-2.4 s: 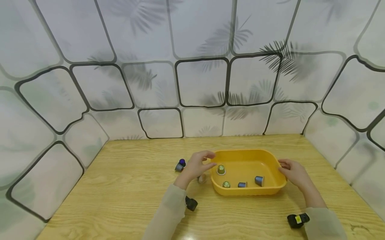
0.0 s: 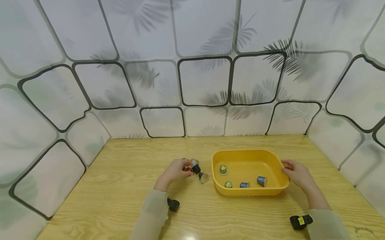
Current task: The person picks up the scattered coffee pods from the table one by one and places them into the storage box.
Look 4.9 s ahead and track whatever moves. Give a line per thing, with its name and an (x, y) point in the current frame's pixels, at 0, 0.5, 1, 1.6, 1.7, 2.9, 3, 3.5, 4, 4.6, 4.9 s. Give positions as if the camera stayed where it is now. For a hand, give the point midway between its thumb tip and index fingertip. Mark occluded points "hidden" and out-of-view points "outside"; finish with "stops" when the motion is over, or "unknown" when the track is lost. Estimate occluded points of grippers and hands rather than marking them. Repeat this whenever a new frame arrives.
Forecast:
red coffee pod: (188, 171) (189, 174) (189, 178) (190, 180) (190, 180) (187, 162) (187, 162) (192, 163) (198, 162) (217, 158) (226, 159)
left hand: (193, 169) (192, 174) (190, 178) (191, 180) (191, 180) (190, 161) (189, 161) (192, 162) (199, 161) (218, 158) (226, 158)

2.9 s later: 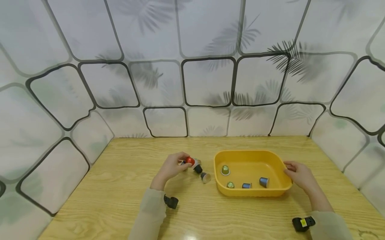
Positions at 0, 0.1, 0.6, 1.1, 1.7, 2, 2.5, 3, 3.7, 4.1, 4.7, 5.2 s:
red coffee pod: (190, 161) (190, 161) (194, 163) (200, 162) (219, 158) (228, 159) (235, 160) (236, 161) (237, 165) (236, 167) stops
left hand: (192, 161) (192, 161) (195, 162) (202, 161) (221, 158) (228, 158) (236, 160) (238, 161) (237, 165) (235, 167) stops

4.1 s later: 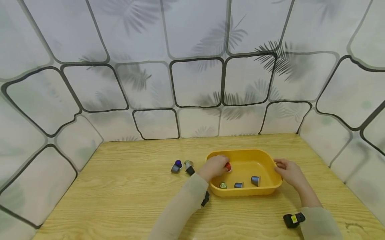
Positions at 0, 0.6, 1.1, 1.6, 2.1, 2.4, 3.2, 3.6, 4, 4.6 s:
left hand: (227, 167) (226, 169) (226, 170) (226, 170) (226, 169) (226, 169) (224, 160) (217, 160) (207, 162) (204, 166)

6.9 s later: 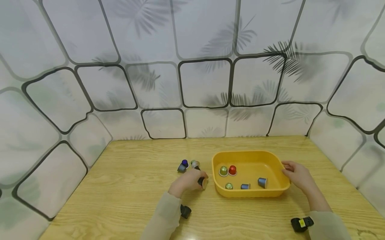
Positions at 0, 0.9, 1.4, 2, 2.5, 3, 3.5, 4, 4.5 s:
dark gray coffee pod: (203, 182) (197, 168) (197, 167) (199, 165) (203, 164) (212, 167) (227, 165) (232, 165) (237, 165)
left hand: (205, 183) (201, 167) (201, 165) (203, 164) (207, 163) (216, 167) (231, 165) (236, 166) (240, 166)

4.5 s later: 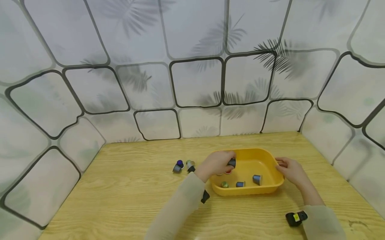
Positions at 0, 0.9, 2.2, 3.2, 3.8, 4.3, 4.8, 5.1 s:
dark gray coffee pod: (232, 163) (233, 175) (233, 177) stops
left hand: (234, 164) (233, 177) (232, 179) (232, 177) (234, 169) (230, 166) (218, 163) (208, 162)

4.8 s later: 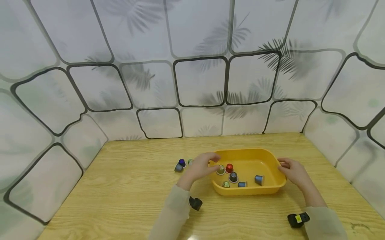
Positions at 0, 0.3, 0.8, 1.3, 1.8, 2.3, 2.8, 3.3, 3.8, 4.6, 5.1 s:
left hand: (221, 163) (210, 162) (196, 162) (188, 162) (183, 164) (182, 165) (181, 166) (180, 169) (180, 172) (178, 174) (181, 168)

